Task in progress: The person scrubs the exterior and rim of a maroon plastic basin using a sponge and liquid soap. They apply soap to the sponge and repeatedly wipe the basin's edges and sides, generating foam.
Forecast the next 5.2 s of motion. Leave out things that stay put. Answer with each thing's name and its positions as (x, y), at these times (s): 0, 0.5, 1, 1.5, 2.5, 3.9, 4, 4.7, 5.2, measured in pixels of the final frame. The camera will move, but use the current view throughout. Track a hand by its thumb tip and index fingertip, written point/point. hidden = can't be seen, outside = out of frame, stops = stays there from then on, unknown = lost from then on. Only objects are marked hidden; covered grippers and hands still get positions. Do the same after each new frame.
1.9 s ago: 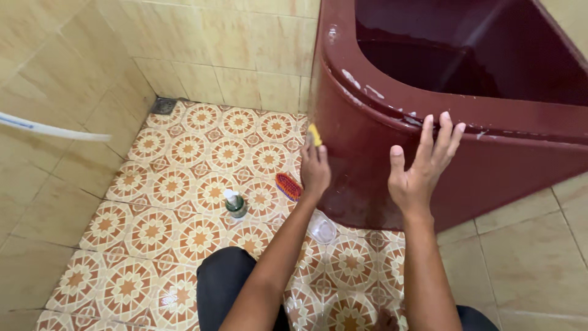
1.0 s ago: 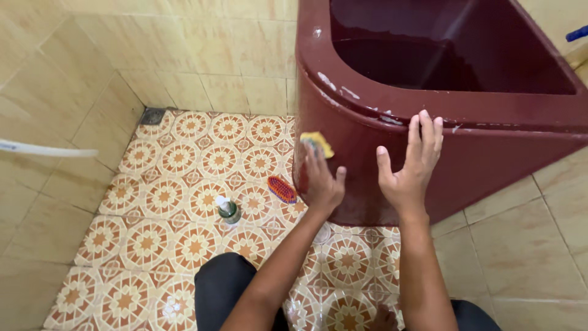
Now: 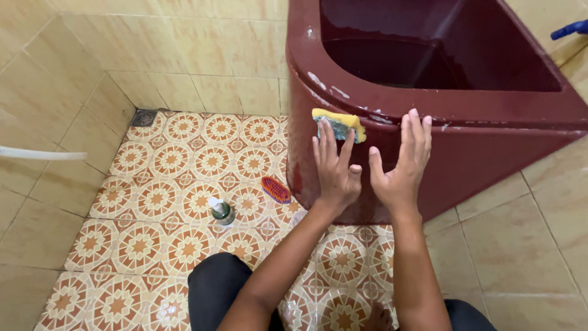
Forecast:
yellow and blue-green sponge: (338, 125) (321, 177) (336, 142) (372, 109) (365, 98) (490, 116) (530, 113) (425, 119) (255, 186)
left hand: (357, 166)/(351, 129) (339, 201)/(332, 180) (363, 170)/(353, 145) (392, 125)/(387, 103) (356, 87)/(370, 76) (431, 90)/(397, 110) (433, 91)/(398, 110) (407, 111)/(403, 92) (226, 162)/(218, 150)
right hand: (374, 150)/(408, 116) (372, 150)/(410, 117) (391, 151)/(430, 119) (432, 154)/(456, 132) (360, 94)/(381, 66) (481, 124)/(487, 117) (521, 124)/(533, 113) (409, 120)/(424, 107) (258, 179)/(256, 176)

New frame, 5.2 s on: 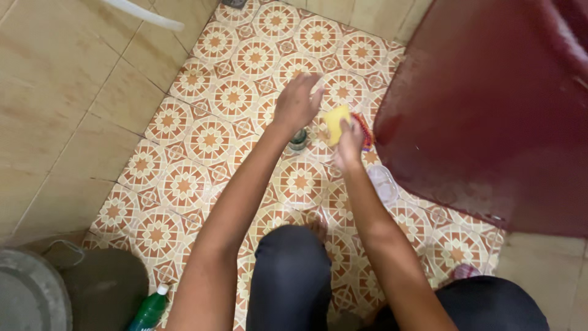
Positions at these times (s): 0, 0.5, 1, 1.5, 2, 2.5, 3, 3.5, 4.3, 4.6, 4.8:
yellow and blue-green sponge: (338, 124) (316, 137) (313, 137) (313, 138) (319, 139) (367, 128) (532, 140) outside outside outside outside
left hand: (324, 90)/(320, 73) (302, 129)/(300, 129) (301, 131)/(300, 129) (302, 131)/(300, 129) (302, 126)/(296, 123) (361, 101)/(356, 89) outside outside outside outside outside
right hand: (344, 118)/(342, 114) (321, 138)/(323, 131) (317, 136)/(317, 129) (318, 137)/(319, 131) (325, 138)/(324, 131) (370, 128)/(371, 118) (535, 139)/(547, 120) outside outside outside outside

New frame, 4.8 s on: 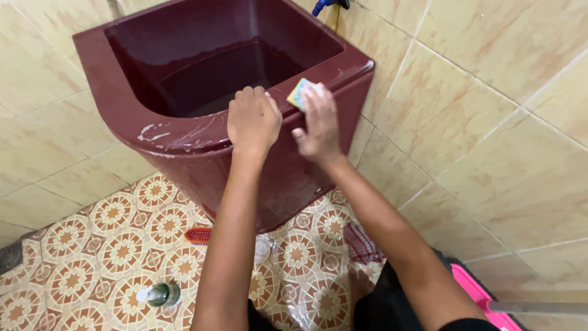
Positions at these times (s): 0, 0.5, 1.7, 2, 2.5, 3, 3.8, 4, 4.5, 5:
yellow and blue-green sponge: (305, 95) (328, 68) (316, 75) (314, 78) (348, 74) (315, 117) (354, 106) (342, 105) (323, 77) (342, 72)
left hand: (267, 94)/(263, 102) (263, 95)/(260, 103) (262, 97)/(258, 104) (261, 96)/(258, 104) (260, 93)/(257, 103) (261, 92)/(257, 104) (268, 90)/(261, 101) (270, 92)/(262, 103) (267, 94)/(262, 103) (236, 108)/(226, 103)
right hand: (292, 128)/(307, 91) (301, 91)/(320, 64) (307, 87)/(313, 69) (295, 90)/(302, 77) (327, 96)/(349, 66) (290, 146)/(313, 122) (338, 116)/(354, 101) (324, 131)/(342, 108) (309, 89)/(313, 75) (328, 84)/(334, 66)

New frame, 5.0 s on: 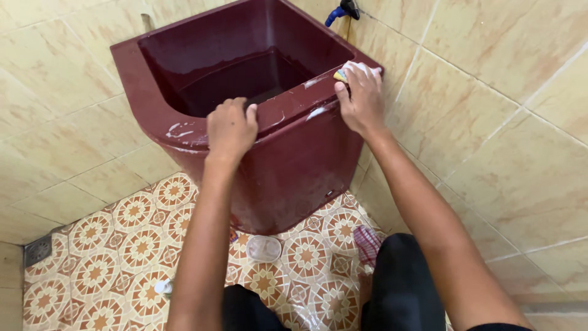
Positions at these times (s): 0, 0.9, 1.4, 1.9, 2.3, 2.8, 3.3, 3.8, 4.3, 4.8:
yellow and blue-green sponge: (350, 74) (347, 76) (277, 107) (237, 125) (178, 115) (220, 134) (169, 121) (198, 124) (189, 121) (239, 127)
left hand: (252, 105)/(243, 102) (240, 115)/(236, 119) (271, 119)/(265, 100) (238, 132)/(225, 116) (173, 112)/(176, 108) (215, 139)/(217, 127) (172, 127)/(168, 115) (198, 128)/(198, 120) (193, 130)/(194, 114) (261, 139)/(243, 118)
right hand: (337, 84)/(343, 68) (327, 89)/(339, 70) (278, 92)/(278, 100) (257, 113)/(255, 110) (257, 118)/(256, 113) (260, 119)/(258, 114) (259, 119)/(257, 114) (257, 120)/(256, 114) (258, 120)/(255, 116) (263, 128)/(256, 110)

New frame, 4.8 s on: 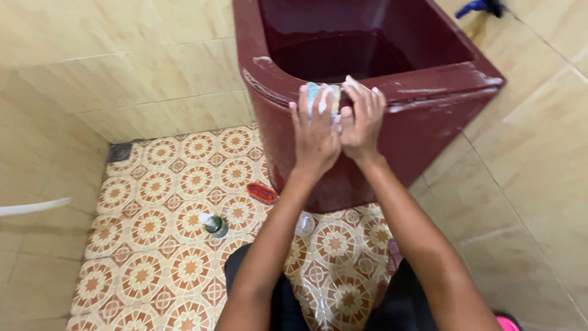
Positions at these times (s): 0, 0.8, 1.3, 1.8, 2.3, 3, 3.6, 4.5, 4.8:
yellow and blue-green sponge: (322, 99) (478, 108) (440, 150) (441, 141) (439, 141) (439, 136) (439, 152) (424, 166) (430, 135)
left hand: (339, 118)/(329, 90) (362, 114)/(358, 96) (364, 114)/(358, 98) (403, 128)/(367, 103) outside (420, 104)/(378, 94) (372, 90)/(362, 83) stops
right hand: (347, 107)/(346, 87) (450, 123)/(472, 110) (426, 151)/(440, 147) (427, 143)/(445, 137) (433, 142)/(443, 137) (425, 142)/(442, 132) (427, 150)/(441, 148) (424, 164)/(430, 160) (414, 151)/(426, 137)

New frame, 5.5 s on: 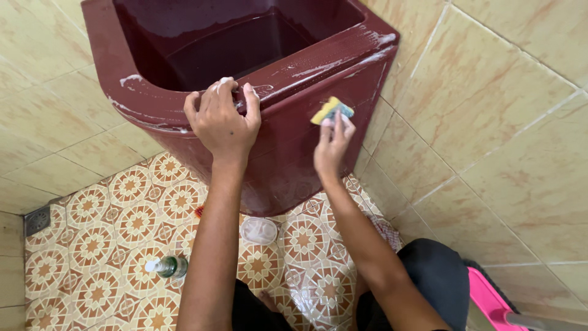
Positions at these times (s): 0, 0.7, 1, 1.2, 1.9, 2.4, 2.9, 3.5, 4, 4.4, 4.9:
yellow and blue-green sponge: (333, 112) (344, 156) (347, 153) (340, 125) (364, 87) (284, 129) (321, 168) (344, 102) (321, 110) (332, 108) (331, 111)
left hand: (243, 84)/(233, 85) (244, 86)/(235, 86) (244, 85)/(235, 85) (244, 86)/(234, 83) (244, 84)/(233, 80) (244, 86)/(232, 82) (245, 85)/(233, 85) (245, 85)/(233, 83) (237, 87)/(230, 79) (250, 90)/(233, 68) (269, 74)/(238, 89)
right hand: (327, 122)/(336, 110) (338, 155)/(342, 154) (337, 150)/(343, 150) (321, 135)/(334, 127) (351, 101)/(373, 88) (261, 166)/(283, 135) (324, 156)/(314, 159) (333, 111)/(352, 95) (310, 121)/(327, 104) (321, 113)/(339, 102) (317, 116)/(343, 102)

